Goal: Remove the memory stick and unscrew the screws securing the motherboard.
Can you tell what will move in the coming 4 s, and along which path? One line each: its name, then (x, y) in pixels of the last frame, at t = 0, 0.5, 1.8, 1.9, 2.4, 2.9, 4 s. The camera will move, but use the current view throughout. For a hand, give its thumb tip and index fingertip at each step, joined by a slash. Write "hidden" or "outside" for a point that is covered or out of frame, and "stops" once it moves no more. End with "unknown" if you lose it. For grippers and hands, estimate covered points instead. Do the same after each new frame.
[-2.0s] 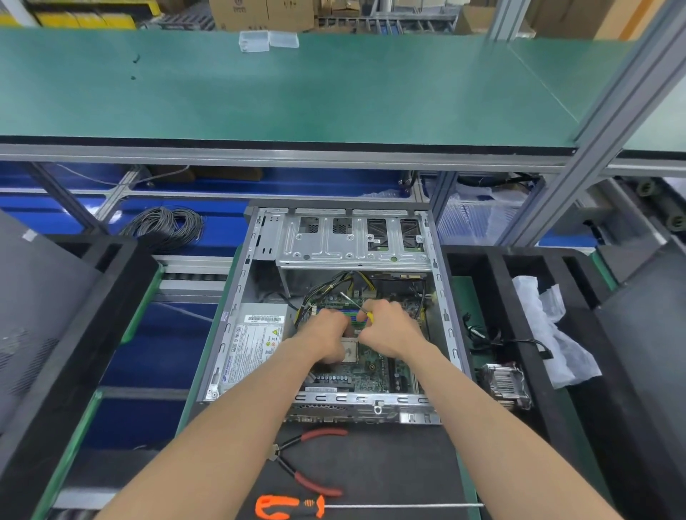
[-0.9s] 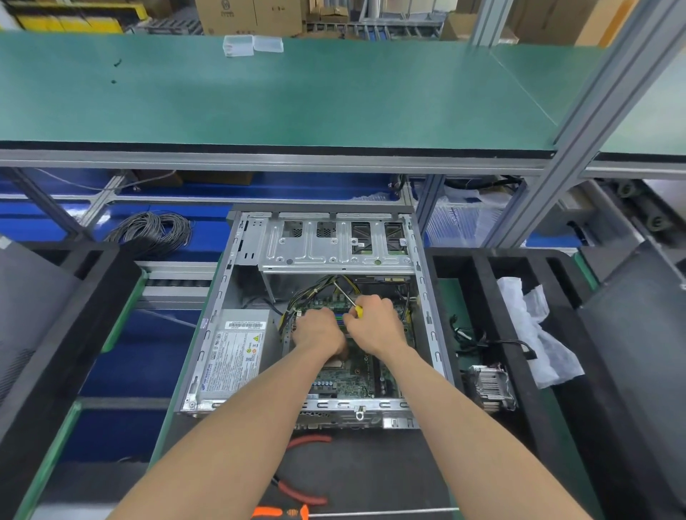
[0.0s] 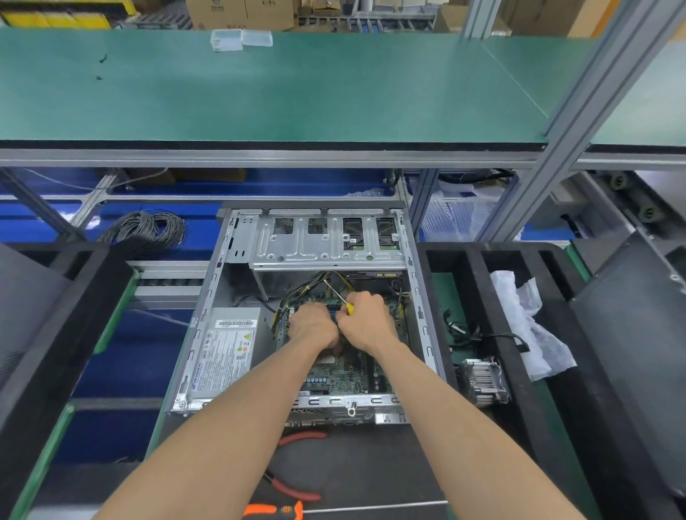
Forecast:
small yellow-handled screwdriver: (348, 308) (349, 308) (499, 254) (510, 260) (462, 301) (455, 305) (352, 310)
square CPU chip: (327, 356) (323, 346) (444, 254) (460, 262) (440, 312) stops
left hand: (330, 347)/(315, 322) (334, 353)/(316, 336) (371, 258)/(377, 258) (363, 265)/(366, 263) (359, 297)/(357, 301) (348, 301)/(348, 302) (294, 302)/(288, 287)
right hand: (346, 310)/(350, 320) (344, 312)/(351, 321) (431, 271)/(441, 240) (453, 280)/(461, 253) (437, 328)/(441, 303) (441, 331)/(445, 309) (359, 327)/(354, 328)

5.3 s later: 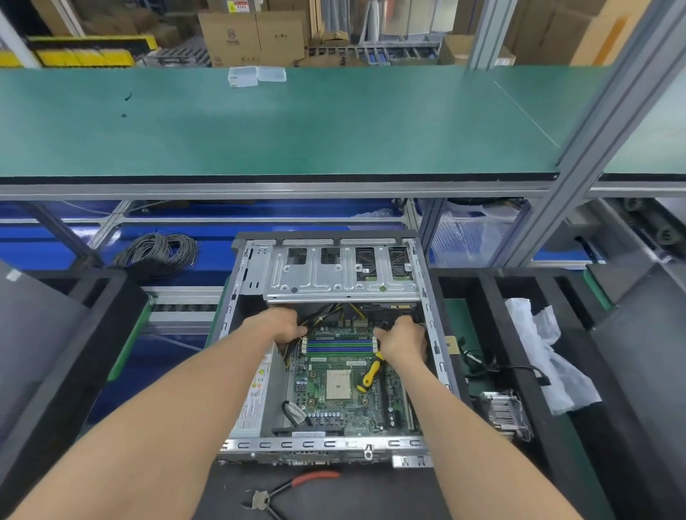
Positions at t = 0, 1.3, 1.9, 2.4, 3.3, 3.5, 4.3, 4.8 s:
green memory stick: (339, 341) (339, 341) (339, 341) (332, 339) (326, 335) (341, 305) (466, 398) (466, 392)
left hand: (305, 326)/(289, 332) (302, 336)/(284, 336) (295, 331)/(287, 342) (292, 333)/(285, 339) (283, 330)/(280, 342) (302, 325)/(293, 333) (318, 332)/(308, 315) (316, 332)/(299, 332)
right hand: (381, 326)/(394, 336) (385, 328)/(395, 336) (385, 327)/(394, 336) (348, 331)/(349, 318) (342, 342)/(354, 344) (351, 322)/(354, 329) (483, 411)/(485, 411) (471, 348)/(485, 361)

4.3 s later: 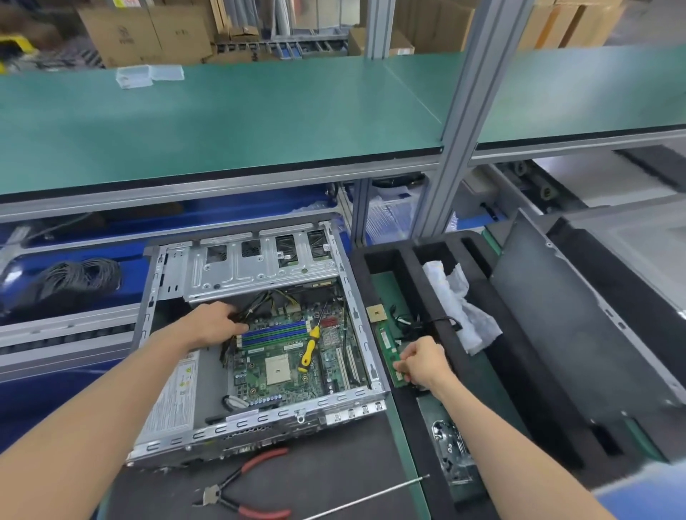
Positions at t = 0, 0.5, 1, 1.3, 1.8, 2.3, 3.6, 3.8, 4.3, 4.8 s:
left hand: (248, 323)/(237, 309) (245, 324)/(230, 328) (265, 338)/(280, 336) (285, 362)/(291, 361) (285, 377)/(278, 369) (267, 323)/(259, 317) (256, 311)/(257, 317) (262, 304)/(258, 317) (293, 304)/(292, 305) (274, 313)/(275, 318)
right hand: (409, 363)/(409, 362) (388, 309)/(400, 317) (300, 336)/(297, 327) (310, 346)/(307, 342) (313, 352)/(311, 351) (304, 331)/(300, 310) (301, 356)/(294, 313) stops

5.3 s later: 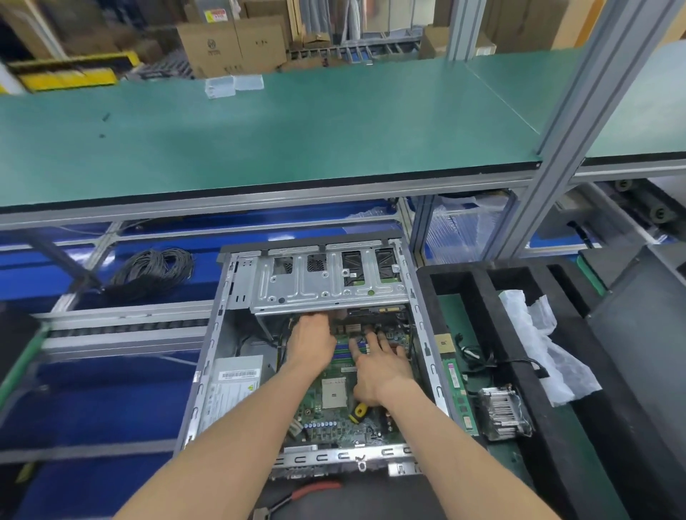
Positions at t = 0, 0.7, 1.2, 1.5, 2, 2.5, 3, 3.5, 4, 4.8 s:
left hand: (319, 335)/(320, 331) (285, 357)/(286, 334) (276, 354)/(271, 360) (277, 349)/(272, 353) (275, 351)/(271, 355) (276, 350)/(270, 353) (276, 350)/(282, 350) (279, 352)/(284, 358) (276, 348)/(283, 353) (275, 349)/(282, 350)
right hand: (358, 389)/(354, 333) (340, 350)/(323, 326) (291, 334)/(297, 335) (287, 336)/(291, 340) (288, 328)/(282, 326) (308, 359)/(309, 360) (358, 420)/(365, 424) (371, 423)/(367, 421) (360, 410)/(362, 420) (358, 409)/(364, 421)

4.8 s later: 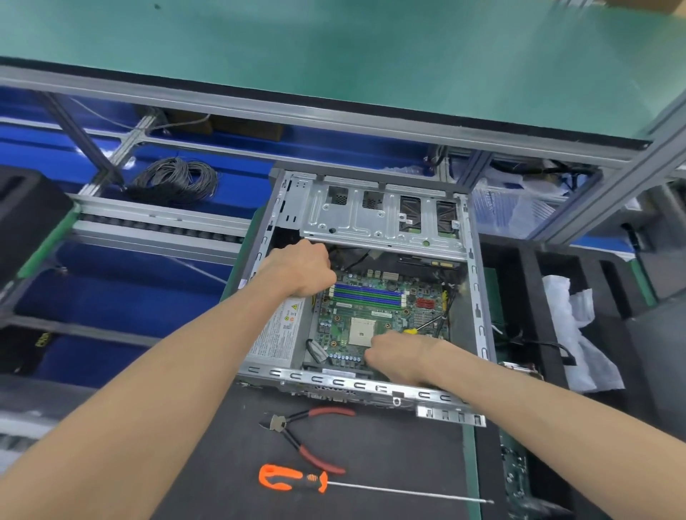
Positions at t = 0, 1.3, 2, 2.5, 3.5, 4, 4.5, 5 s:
left hand: (320, 277)/(322, 280) (318, 278)/(321, 282) (414, 285)/(415, 273) (448, 298)/(439, 289) (444, 292)/(433, 298) (446, 290)/(441, 291) (450, 300)/(442, 290) (445, 291)/(438, 296)
right hand: (387, 352)/(391, 364) (352, 329)/(363, 330) (390, 328)/(384, 324) (388, 333)/(387, 318) (389, 338)/(388, 322) (386, 336)/(386, 322) (387, 342)/(387, 325) (387, 342)/(388, 326)

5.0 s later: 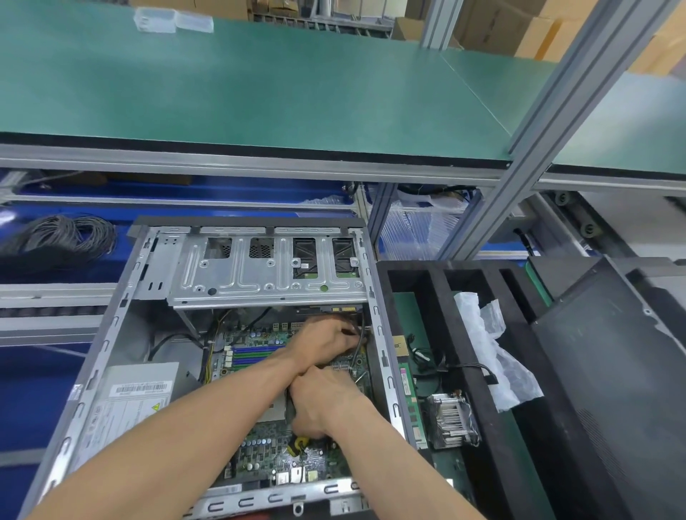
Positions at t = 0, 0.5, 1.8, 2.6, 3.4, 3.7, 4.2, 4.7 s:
left hand: (360, 333)/(355, 338) (359, 338)/(360, 339) (340, 297)/(345, 303) (335, 321)/(341, 332) (332, 324)/(321, 323) (275, 321)/(265, 332) (276, 350)/(277, 342) (352, 396)/(366, 388)
right hand: (300, 411)/(302, 388) (300, 409)/(302, 390) (301, 407)/(301, 388) (298, 410)/(301, 391) (298, 411)/(301, 393) (292, 399)/(288, 396) (358, 339)/(356, 293) (372, 333)/(386, 276)

